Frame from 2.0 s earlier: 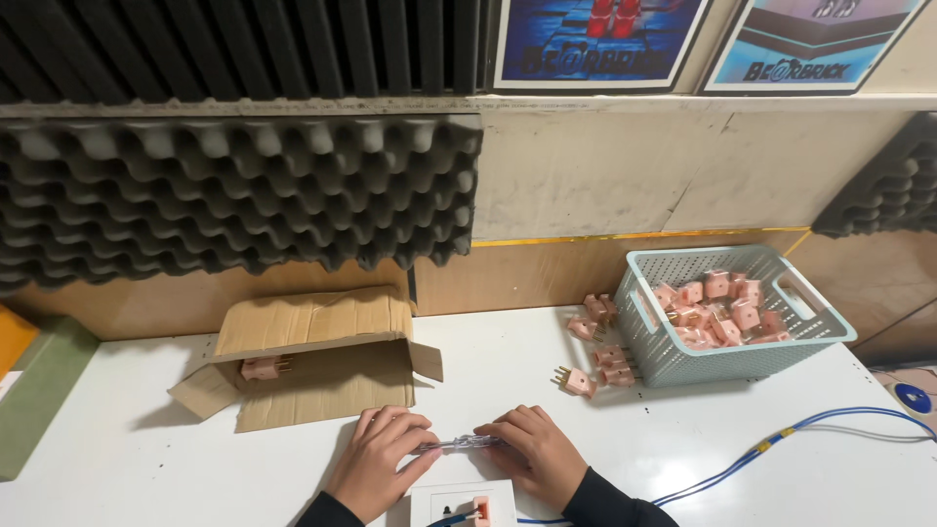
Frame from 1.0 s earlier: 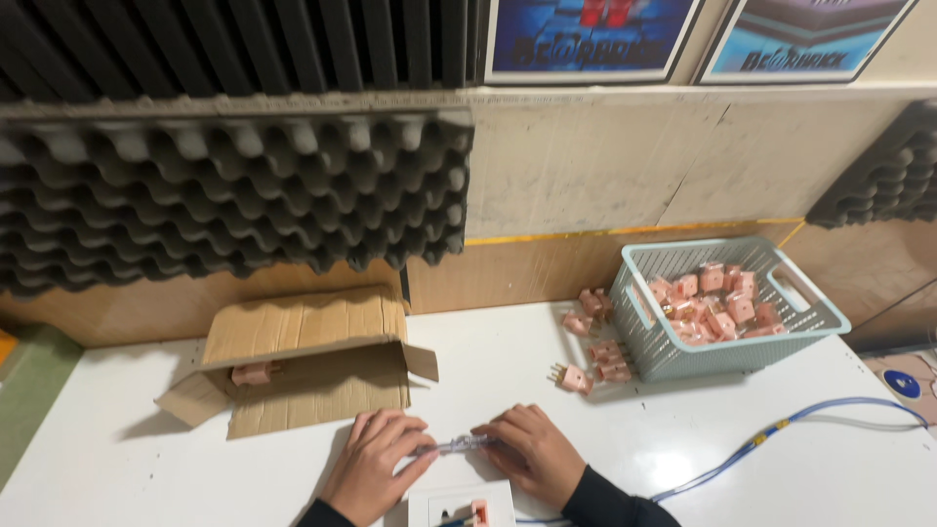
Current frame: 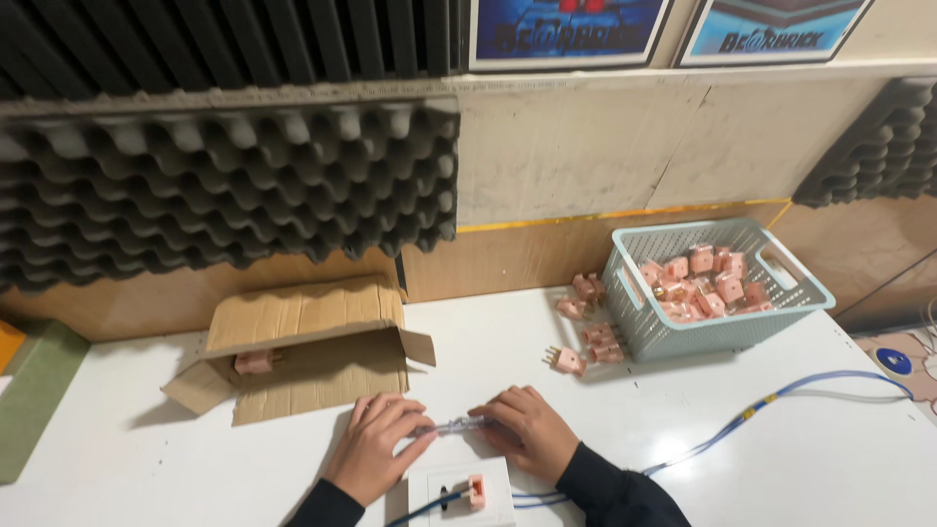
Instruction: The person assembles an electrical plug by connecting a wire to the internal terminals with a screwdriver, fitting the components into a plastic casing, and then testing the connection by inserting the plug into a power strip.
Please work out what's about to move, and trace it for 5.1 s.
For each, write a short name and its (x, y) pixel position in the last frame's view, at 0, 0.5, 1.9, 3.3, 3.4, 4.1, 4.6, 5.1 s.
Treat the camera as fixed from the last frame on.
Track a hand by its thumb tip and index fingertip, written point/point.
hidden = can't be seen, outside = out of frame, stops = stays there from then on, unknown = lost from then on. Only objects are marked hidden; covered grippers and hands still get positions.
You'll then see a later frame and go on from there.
clear-handled tester screwdriver: (457, 425) (465, 401) stops
pink plug with dark cable: (476, 492) (476, 492) (476, 492) (476, 492) (476, 492) (473, 499) (413, 447) (414, 438)
white power socket box with blue wire: (460, 495) (460, 495) (460, 495) (460, 495) (452, 498) (443, 514) (477, 507) (561, 392)
left hand: (434, 436)/(426, 431) (435, 430)/(418, 383) (432, 430)/(425, 391) outside/(445, 463) outside/(444, 465) outside/(447, 463) (386, 476)/(382, 465) (384, 446)/(397, 429)
right hand: (483, 430)/(471, 417) (497, 407)/(482, 393) (496, 404)/(485, 388) (469, 516)/(460, 473) (466, 504)/(461, 474) (454, 519)/(459, 482) outside/(460, 456) (550, 413)/(569, 353)

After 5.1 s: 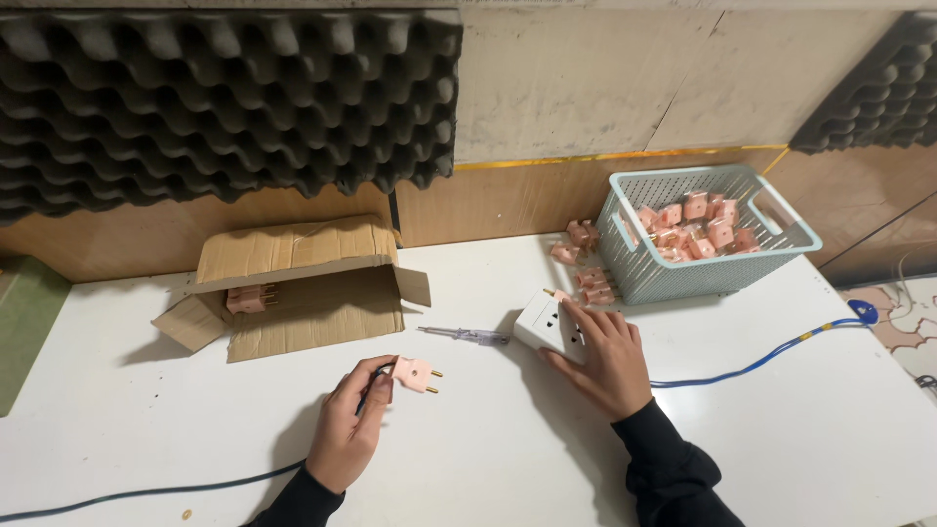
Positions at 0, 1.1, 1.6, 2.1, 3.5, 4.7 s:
clear-handled tester screwdriver: (467, 335) (467, 335) (467, 335) (467, 335) (467, 335) (497, 336)
pink plug with dark cable: (413, 375) (456, 398) (460, 415) (457, 421) (449, 417) (454, 422)
left hand: (384, 381)/(396, 366) (455, 421)/(440, 374) (468, 416)/(457, 389) (444, 401)/(450, 408) (459, 424)/(451, 404) (460, 428)/(455, 409)
right hand: (544, 353)/(564, 297) (467, 417)/(458, 377) (469, 396)/(471, 422) (472, 396)/(483, 416) (480, 348)/(484, 320) (505, 350)/(511, 342)

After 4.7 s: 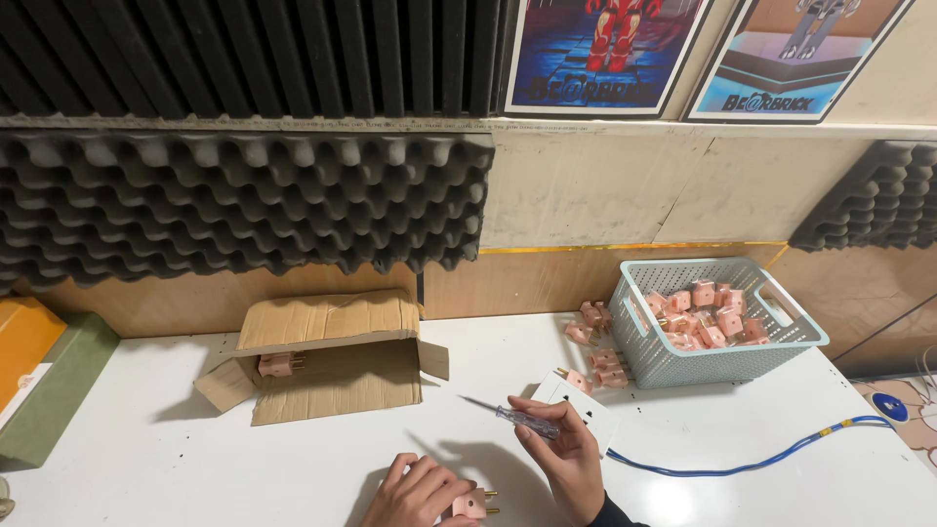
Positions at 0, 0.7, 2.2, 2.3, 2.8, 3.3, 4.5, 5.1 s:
clear-handled tester screwdriver: (514, 416) (525, 435) (528, 442) (525, 442) (525, 439) (524, 436) (517, 443) (498, 463)
left hand: (475, 511)/(469, 491) (468, 478)/(468, 491) (480, 507)/(469, 488) (452, 490)/(468, 490) (475, 507)/(467, 483) (466, 490)/(466, 485) (475, 495)/(465, 482) (491, 518)/(473, 493)
right hand: (521, 431)/(527, 423) (521, 433)/(523, 412) (525, 430)/(528, 407) (522, 431)/(524, 409) (522, 430)/(526, 407) (522, 428)/(525, 407) (518, 433)/(528, 416) (499, 464)/(506, 445)

